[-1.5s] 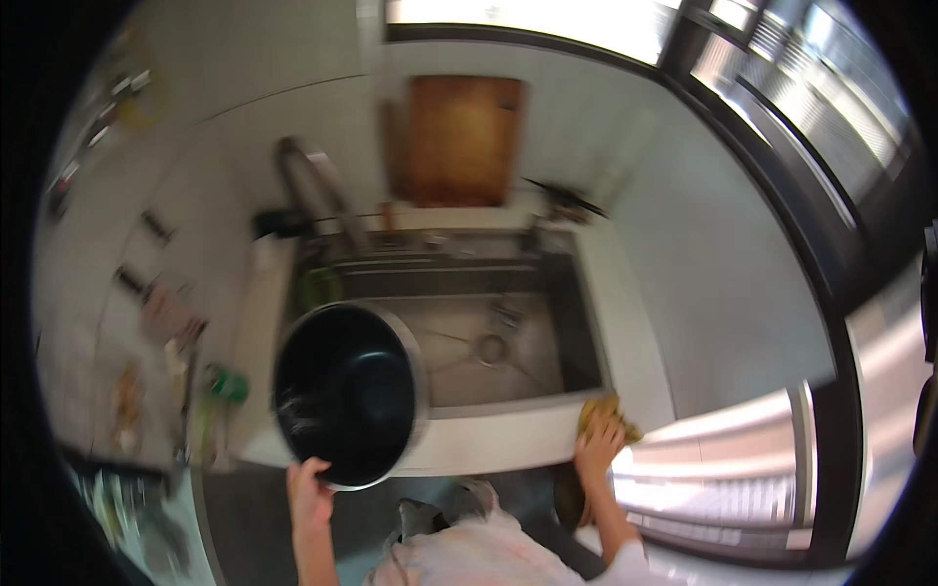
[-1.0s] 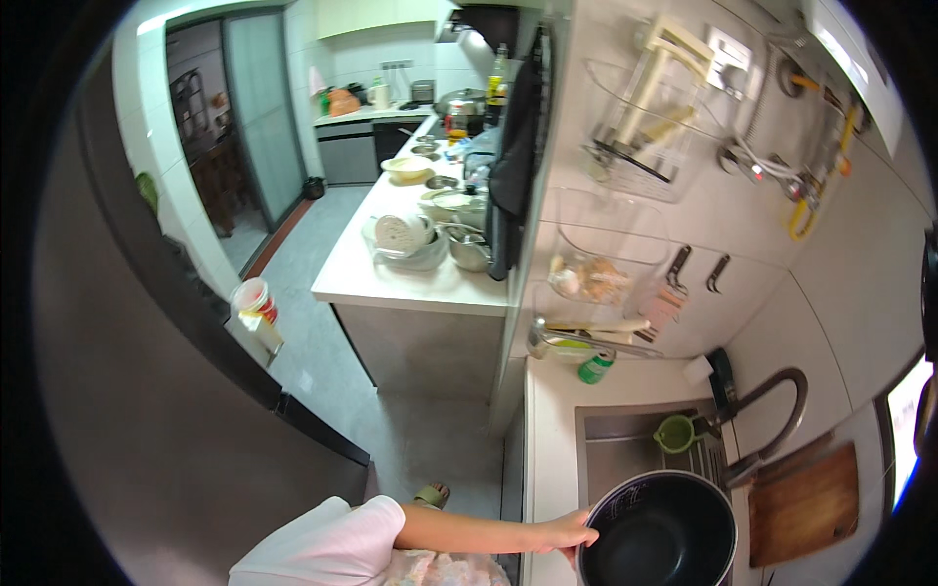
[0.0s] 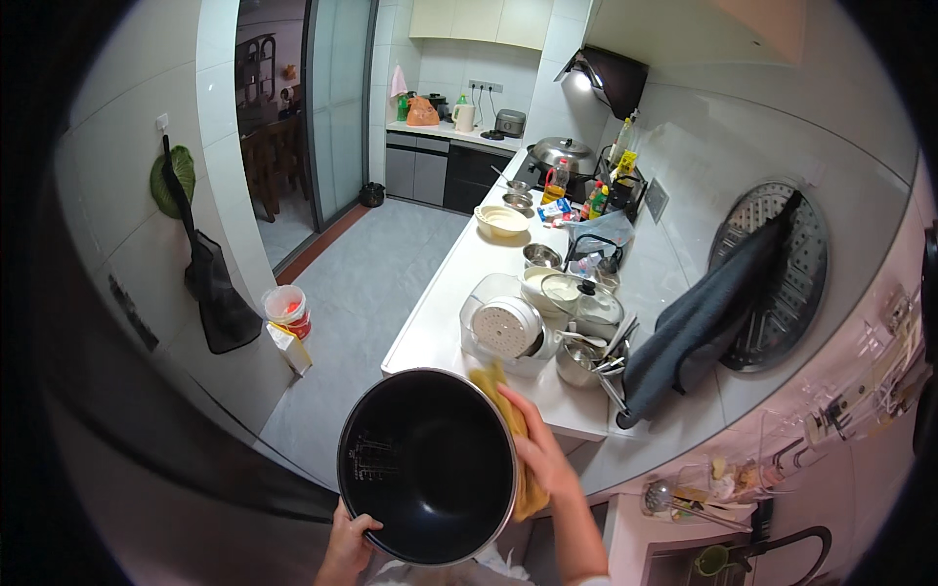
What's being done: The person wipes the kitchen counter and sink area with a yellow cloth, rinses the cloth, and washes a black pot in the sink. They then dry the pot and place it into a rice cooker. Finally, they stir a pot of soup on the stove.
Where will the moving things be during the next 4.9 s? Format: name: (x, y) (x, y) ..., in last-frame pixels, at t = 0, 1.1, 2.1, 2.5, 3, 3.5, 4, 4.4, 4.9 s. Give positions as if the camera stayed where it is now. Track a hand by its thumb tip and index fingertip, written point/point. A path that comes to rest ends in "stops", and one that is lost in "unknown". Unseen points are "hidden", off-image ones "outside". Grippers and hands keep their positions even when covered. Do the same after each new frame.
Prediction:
black rice cooker inner pot: (428, 466) (317, 374) (261, 357) (261, 332) (272, 276) (293, 223) (306, 218) (326, 184) (377, 162)
yellow cloth: (510, 432) (287, 310) (247, 335) (251, 311) (284, 248) (328, 184) (379, 172) (407, 167) (409, 142)
left hand: (378, 523)/(365, 487) (317, 428)/(302, 422) (257, 392)/(259, 397) (248, 360)/(243, 360) (256, 290)/(254, 293) (268, 236)/(274, 228) (276, 218)/(284, 212) (306, 186)/(306, 185) (361, 161)/(360, 161)
right hand: (508, 438)/(501, 392) (274, 341)/(268, 353) (219, 338)/(224, 342) (232, 310)/(229, 314) (287, 292)/(273, 297) (320, 193)/(329, 176) (314, 162)/(303, 163) (406, 163)/(409, 163) (410, 148)/(423, 135)

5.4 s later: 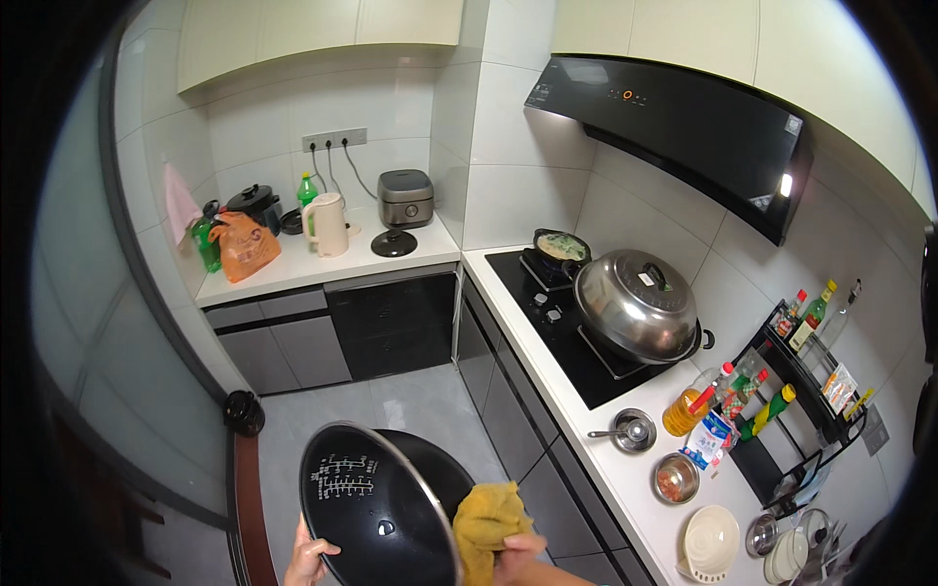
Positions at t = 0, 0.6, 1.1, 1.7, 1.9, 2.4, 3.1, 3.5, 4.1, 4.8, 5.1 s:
black rice cooker inner pot: (387, 502) (447, 265) (412, 234) (418, 225) (399, 211) (429, 202) (421, 209) (416, 193) (408, 170) (376, 162) (368, 164)
yellow cloth: (490, 527) (477, 247) (445, 215) (446, 188) (427, 188) (452, 199) (446, 191) (463, 204) (420, 200) (394, 180) (387, 231)
left hand: (331, 553)/(319, 500) (357, 312)/(360, 308) (400, 223)/(390, 238) (385, 212)/(381, 222) (396, 204)/(392, 215) (421, 186)/(417, 194) (418, 195)/(409, 207) (384, 183)/(378, 185) (383, 184)/(376, 182) (360, 180)/(354, 180) (343, 172)/(340, 171)
right hand: (469, 561)/(492, 529) (458, 241)/(427, 245) (426, 247)/(438, 218) (442, 192)/(443, 189) (401, 207)/(424, 186) (439, 191)/(436, 185) (443, 193)/(440, 182) (440, 204)/(436, 193) (418, 214)/(414, 200) (389, 178)/(379, 177) (387, 237)/(381, 233)

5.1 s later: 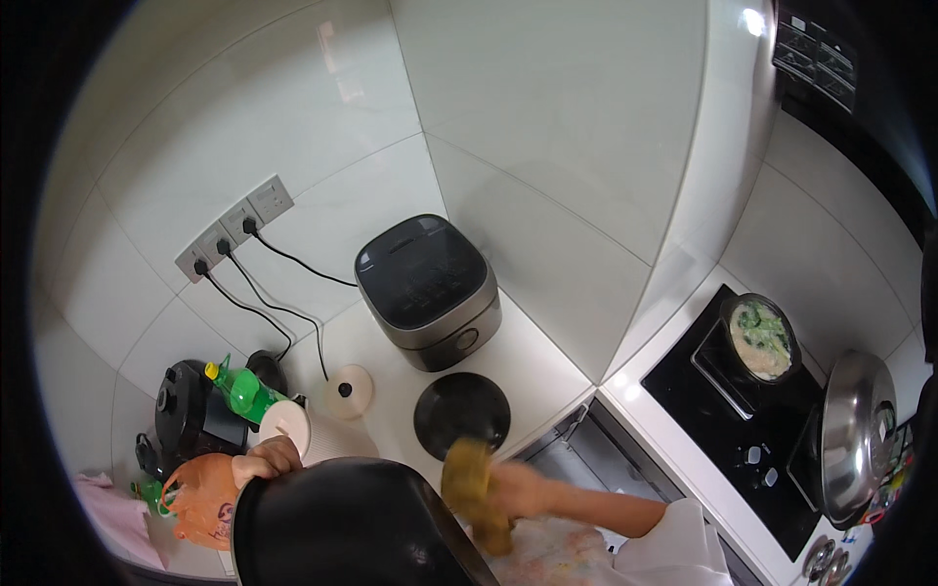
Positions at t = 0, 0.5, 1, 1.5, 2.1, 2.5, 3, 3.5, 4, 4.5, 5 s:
black rice cooker inner pot: (352, 527) (329, 460) (368, 418) (363, 421) (405, 358) (406, 253) (421, 274) (412, 277) (398, 285) hidden hidden
yellow cloth: (472, 491) (513, 374) (513, 374) (513, 374) (513, 374) (513, 374) (513, 374) (513, 374) (513, 374) (513, 374) (521, 374)
rice cooker lid: (422, 274) (420, 274) (409, 245) (364, 191) (362, 181) (362, 181) (362, 181) (362, 181) (376, 211) (421, 275) (423, 273)
left hand: (281, 486)/(270, 473) (262, 449)/(268, 442) (293, 445)/(296, 441) (285, 447)/(288, 447) (300, 351)/(300, 369) (349, 231)/(341, 251) (377, 284)/(365, 280) (394, 315)/(373, 301) (403, 569)/(401, 565) (380, 517)/(383, 511) (410, 475)/(419, 470)
right hand: (481, 505)/(454, 485) (471, 343)/(452, 303) (420, 292)/(418, 239) (332, 152)/(348, 136) (556, 470)/(497, 450) (481, 238)/(496, 236) (464, 239)/(471, 233) (409, 199)/(412, 183) (367, 191)/(367, 173) (450, 341)/(439, 317) (515, 380)/(515, 357)

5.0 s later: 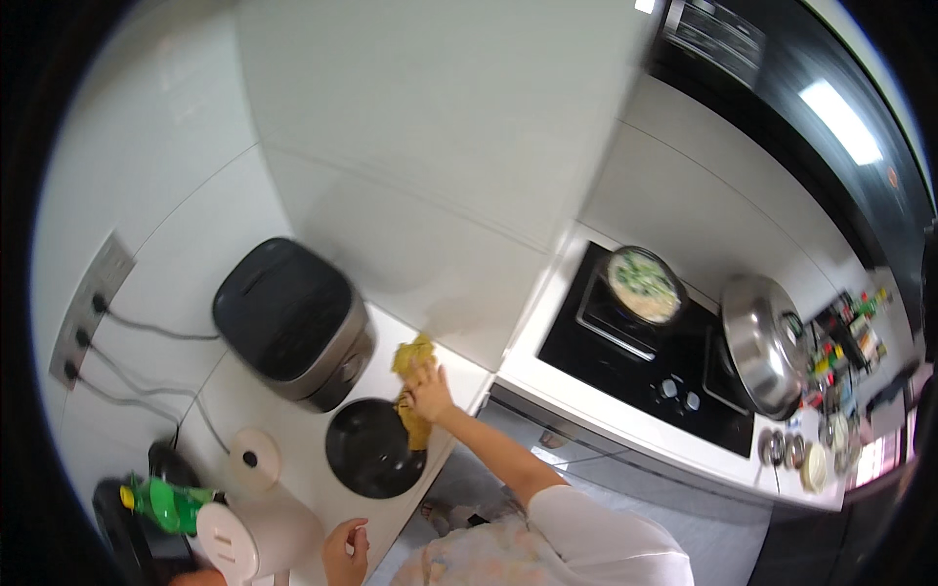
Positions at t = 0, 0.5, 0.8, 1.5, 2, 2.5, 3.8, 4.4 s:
yellow cloth: (415, 384) (556, 375) (658, 434) (733, 538) (797, 487) stops
metal ladle: hidden (774, 458) (774, 458) (774, 458) (774, 458) (774, 458) (729, 299) (659, 279)
left hand: (361, 530)/(365, 520) (460, 534)/(456, 527) (588, 515)/(585, 508) (667, 471)/(663, 468) (702, 480)/(698, 474) (720, 490)/(717, 483) (600, 512)/(594, 503) (528, 485)/(522, 478)
right hand: (409, 390)/(402, 367) (535, 386)/(539, 369) (646, 449)/(651, 439) (736, 539)/(735, 532) (804, 490)/(795, 491) (806, 456)/(803, 455) (764, 332)/(760, 322) (683, 319)/(676, 307)

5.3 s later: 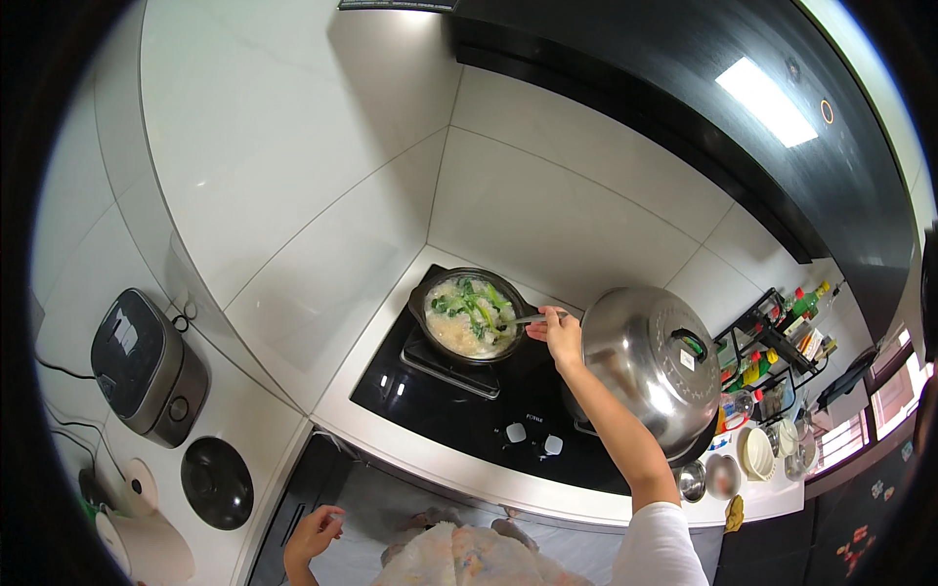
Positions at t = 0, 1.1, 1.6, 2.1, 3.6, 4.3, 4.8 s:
metal ladle: (520, 321) (510, 329) (500, 326) (485, 294) (487, 325) (504, 309) (463, 315)
right hand: (549, 305)/(538, 311) (510, 354)/(509, 342) (531, 306)/(521, 312) (497, 295)/(497, 290) (506, 335)/(497, 319) (533, 296)/(522, 301) (498, 354)/(480, 340)

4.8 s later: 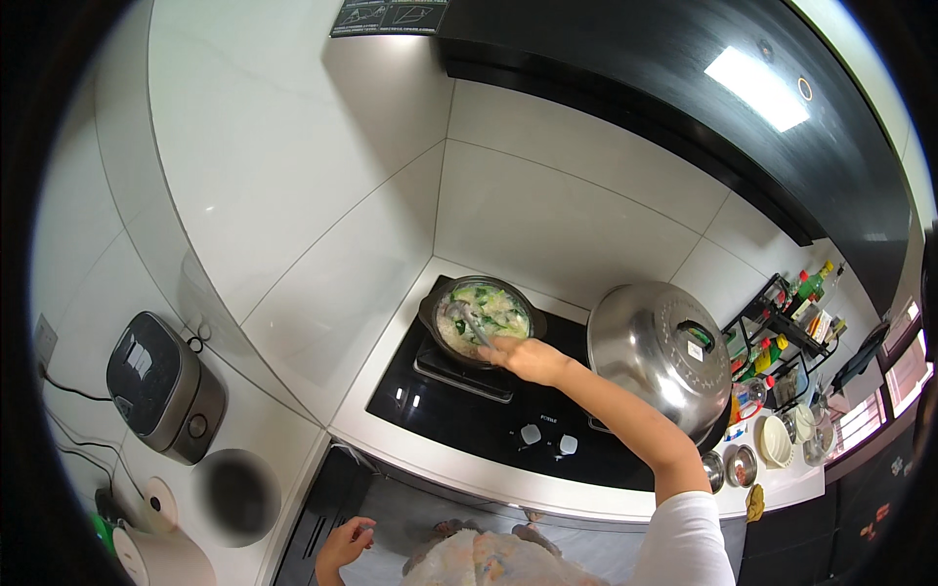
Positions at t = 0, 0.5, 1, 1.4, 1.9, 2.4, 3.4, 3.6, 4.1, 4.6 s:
metal ladle: (472, 322) (485, 345) (514, 302) (514, 342) (511, 330) (500, 297) (513, 330) (509, 337) (500, 321) (511, 309)
left hand: (371, 533)/(372, 525) (369, 528)/(370, 521) (371, 526)/(371, 519) (371, 531)/(373, 525) (369, 532)/(371, 524) (362, 532)/(364, 525) (369, 529)/(373, 523) (371, 525)/(374, 518) (369, 534)/(372, 530) (371, 514)/(377, 514)
right hand: (507, 358)/(489, 345) (531, 371)/(511, 364) (535, 340)/(524, 324) (528, 357)/(524, 345) (536, 297)/(528, 311) (517, 278)/(515, 285) (558, 359)/(537, 349) (546, 366)/(533, 354) (532, 347)/(525, 335) (604, 299)/(582, 303)

